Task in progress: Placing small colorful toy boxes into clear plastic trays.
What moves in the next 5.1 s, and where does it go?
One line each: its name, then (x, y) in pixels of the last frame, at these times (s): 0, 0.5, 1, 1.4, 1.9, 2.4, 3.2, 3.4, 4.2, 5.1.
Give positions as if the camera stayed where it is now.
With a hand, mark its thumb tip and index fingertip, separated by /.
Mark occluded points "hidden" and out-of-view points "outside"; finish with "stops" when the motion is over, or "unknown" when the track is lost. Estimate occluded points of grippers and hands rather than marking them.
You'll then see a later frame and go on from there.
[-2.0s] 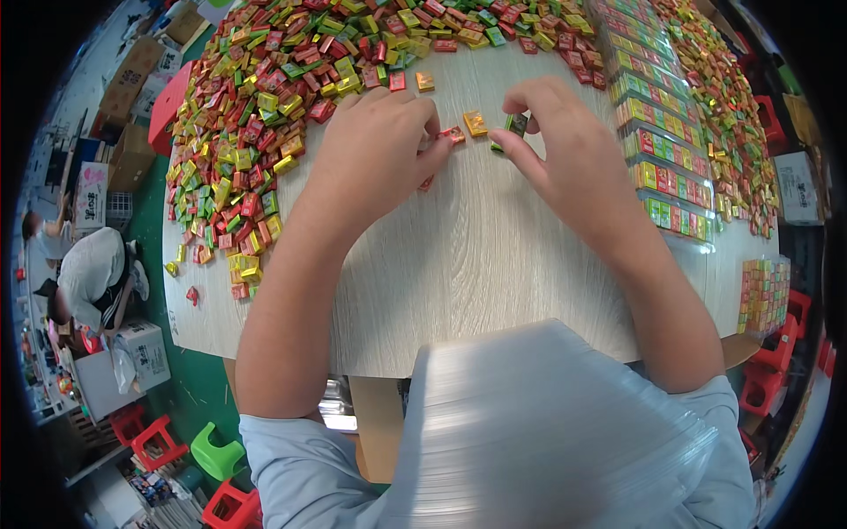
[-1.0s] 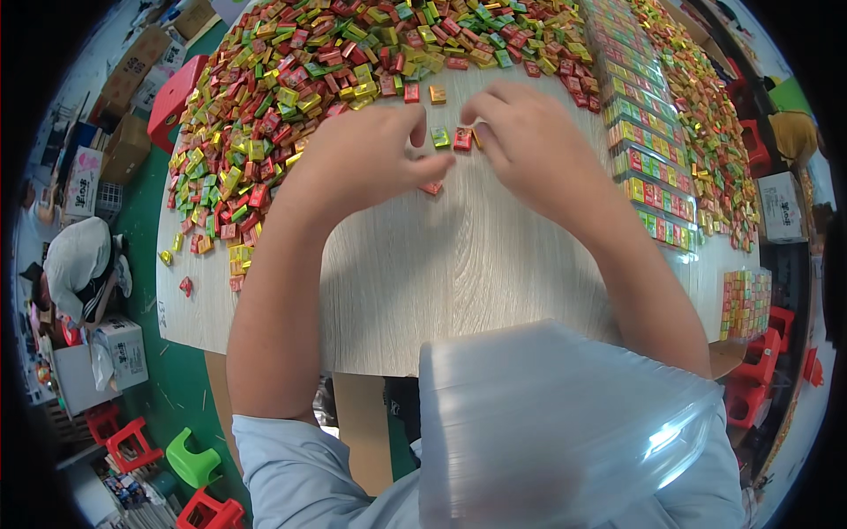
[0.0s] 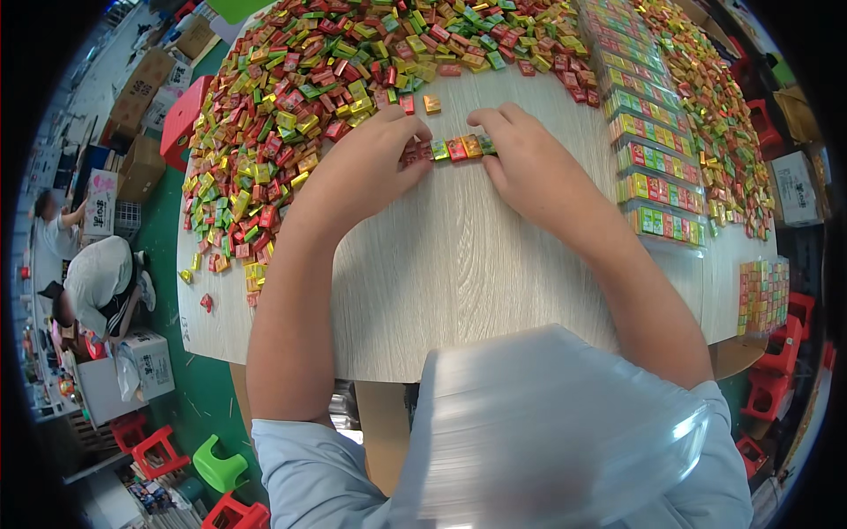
row of small colorful toy boxes: (450, 149) (449, 150) (427, 160) (438, 153) (442, 155) (440, 158) (439, 159) (441, 160) (440, 161) (638, 512)
left hand: (422, 165)/(417, 140) (425, 168)/(420, 141) (373, 174)/(373, 141) (398, 185)/(397, 154) (420, 170)/(416, 146) (416, 160)/(413, 148) (423, 176)/(418, 150) (419, 175)/(418, 147) (414, 175)/(423, 152) (487, 481)/(490, 443)
right hand: (492, 156)/(475, 119) (457, 112)/(431, 89) (422, 149)/(404, 136) (451, 141)/(430, 109) (487, 166)/(474, 133) (481, 166)/(471, 144) (459, 173)/(448, 144) (460, 173)/(451, 144) (455, 174)/(453, 144) (620, 450)/(673, 368)

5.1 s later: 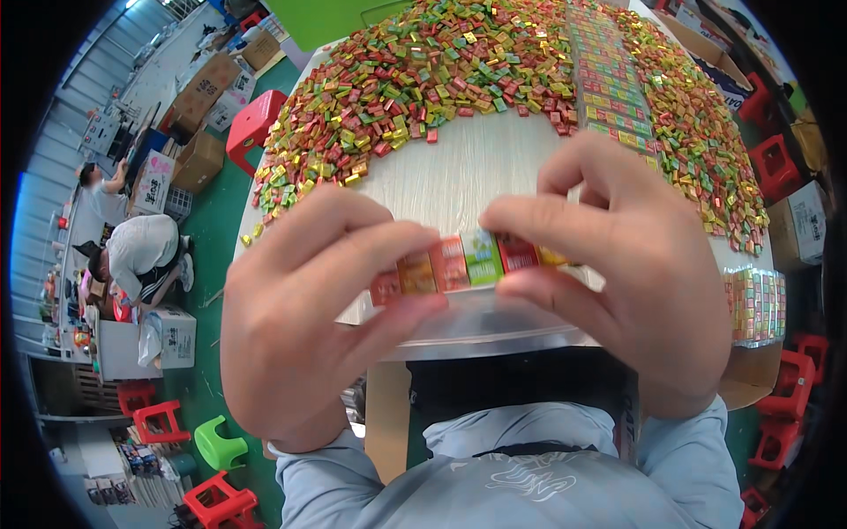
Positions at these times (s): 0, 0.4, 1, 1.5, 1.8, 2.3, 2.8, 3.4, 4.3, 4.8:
row of small colorful toy boxes: (476, 259) (486, 302) (492, 304) (487, 308) (484, 317) (474, 311) (473, 311) (480, 310) (479, 307) (492, 302)
stack of clear plastic trays: (476, 321) (476, 321) (481, 341) (490, 340) (491, 347) (480, 341) (478, 344) (484, 342) (479, 338) (479, 332)
left hand: (424, 303)/(413, 230) (450, 349)/(426, 278) (432, 323)/(434, 282) (469, 335)/(444, 288) (431, 335)/(433, 295) (411, 308)/(421, 287) (398, 310)/(393, 293) (448, 338)/(430, 295) (452, 350)/(422, 300) (538, 390)/(511, 304)
right hand: (505, 287)/(507, 212) (514, 332)/(509, 267) (526, 333)/(518, 263) (530, 339)/(525, 259) (550, 342)/(548, 302) (550, 342)/(543, 310) (565, 325)/(560, 304) (556, 323)/(548, 303) (565, 322)/(568, 299) (560, 319)/(561, 296)

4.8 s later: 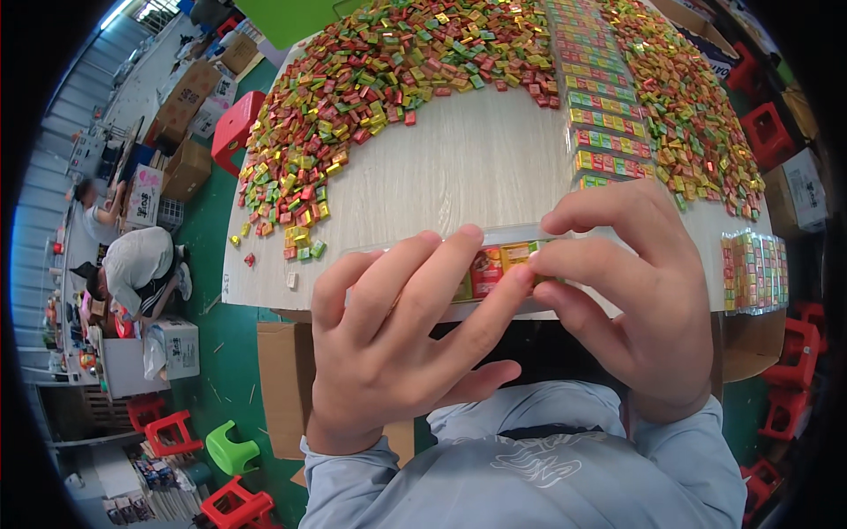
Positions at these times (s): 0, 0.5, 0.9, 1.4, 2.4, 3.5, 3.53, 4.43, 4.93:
row of small colorful toy boxes: (476, 274) (457, 276) (452, 283) (443, 274) (734, 276) (745, 267) (743, 261) (739, 274) (739, 274)
stack of clear plastic trays: (470, 309) (466, 309) (455, 314) (437, 307) (464, 282) (485, 298) stops
clear plastic tray: (474, 271) (457, 274) (458, 281) (443, 274) (734, 276) (745, 267) (743, 261) (739, 274) (739, 274)
left hand: (534, 367)/(498, 275) (460, 331)/(432, 271) (448, 323)/(435, 273) (382, 323)/(349, 256) (330, 334)/(293, 244) (244, 337)/(233, 223) (227, 308)/(225, 210) (443, 164)/(441, 124) (409, 175)/(412, 146)
right hand: (552, 289)/(550, 263) (559, 289)/(553, 267) (531, 320)/(552, 281) (506, 279)/(517, 255) (743, 304)/(748, 306) (738, 287)/(745, 287) (740, 276)/(745, 275) (461, 159)/(457, 146) (473, 175)/(464, 148)

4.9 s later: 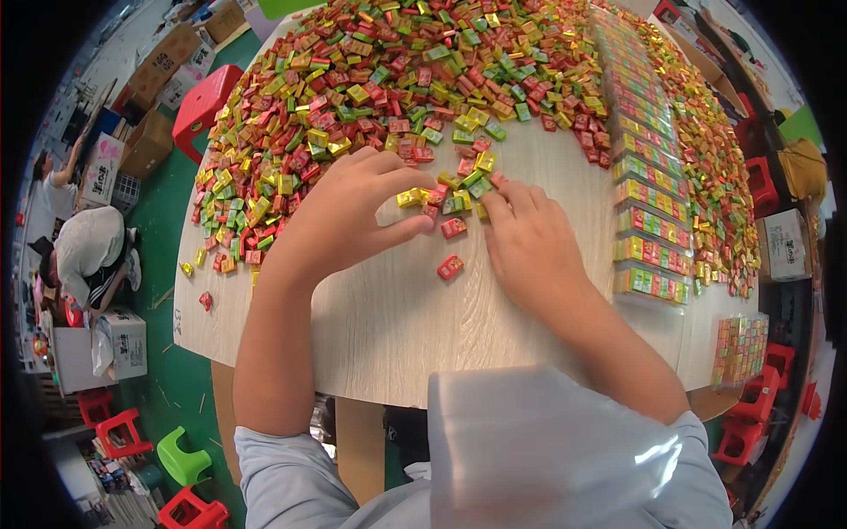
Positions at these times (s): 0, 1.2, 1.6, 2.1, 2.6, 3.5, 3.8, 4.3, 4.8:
row of small colorful toy boxes: (453, 205) (464, 242) (457, 250) (453, 255) (447, 249) (445, 247) (446, 246) (445, 247) (406, 240)
left hand: (424, 225)/(432, 186) (435, 260)/(459, 234) (427, 228)/(443, 207) (428, 251)/(437, 247) (410, 207)/(411, 185) (397, 232)/(396, 219) (415, 237)/(424, 208) (392, 241)/(384, 228) (389, 258)/(385, 220)
right hand: (495, 230)/(491, 194) (486, 255)/(473, 228) (471, 262)/(463, 235) (479, 252)/(474, 234) (474, 257)/(468, 237) (484, 252)/(475, 232) (486, 251)/(475, 231) (483, 251)/(474, 231) (435, 261)/(427, 238)

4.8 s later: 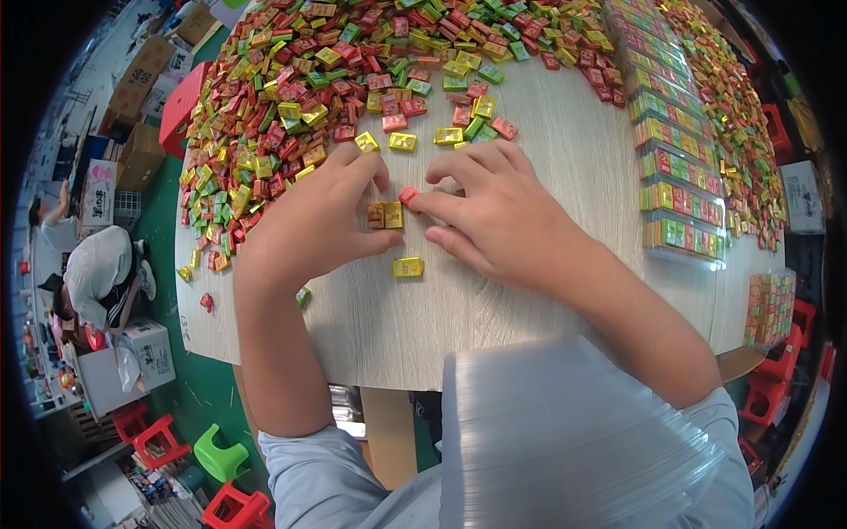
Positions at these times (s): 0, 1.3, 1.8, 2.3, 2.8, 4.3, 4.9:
row of small colorful toy boxes: (404, 206) (452, 198) stops
left hand: (388, 229)/(377, 188) (434, 214)/(425, 184) (429, 211)/(419, 185) (431, 209)/(425, 176) (432, 211)/(426, 176) (432, 219)/(424, 183) (434, 218)/(428, 181)
right hand: (438, 226)/(425, 201) (474, 207)/(470, 178) (469, 204)/(467, 178) (479, 203)/(471, 165) (631, 265)/(600, 223) (619, 320)/(587, 277) (546, 246)/(514, 201)

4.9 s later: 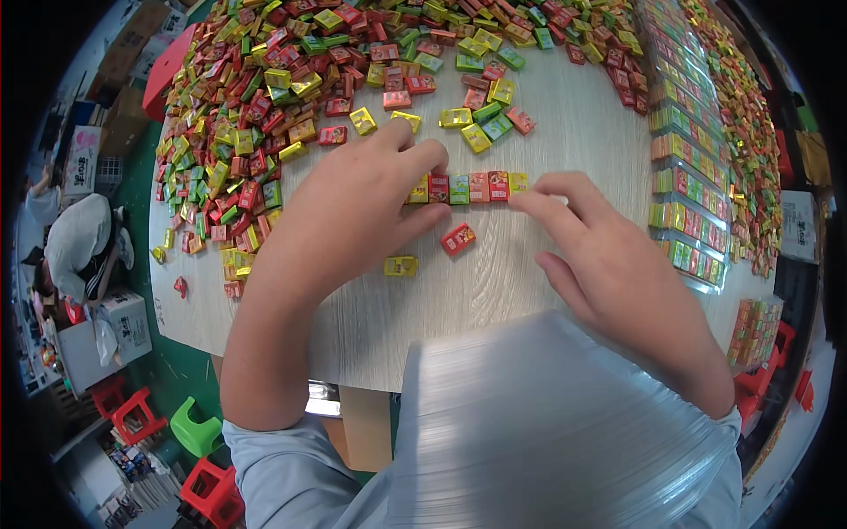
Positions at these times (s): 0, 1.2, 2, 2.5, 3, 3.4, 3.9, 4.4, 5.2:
row of small colorful toy boxes: (459, 189) (447, 184) (767, 366) outside (575, 493) (572, 510) (573, 498) (596, 498) (759, 399)
stack of clear plastic trays: (549, 423) (549, 423) (549, 423) (549, 423) (513, 405) (531, 419) (557, 408) (578, 407) (594, 415)
clear plastic tray: hidden hidden (551, 464) (551, 464) (551, 441) (555, 454) (568, 438) (595, 436) (756, 365)
left hand: (431, 208)/(429, 168) (429, 201)/(429, 161) (464, 444)/(445, 15) (497, 496)/(491, 523) (473, 455)/(474, 487) (462, 484)/(354, 458) (492, 443)/(405, 440) (534, 460)/(423, 439) (546, 504)/(480, 439)
right hand: (550, 254)/(524, 202) (465, 190)/(468, 162) (736, 512)/(814, 188) (617, 488)/(677, 475) (619, 441)/(658, 461) (611, 454)/(662, 437) (620, 460)/(648, 423) (652, 438)/(689, 415) (759, 379)/(776, 379)

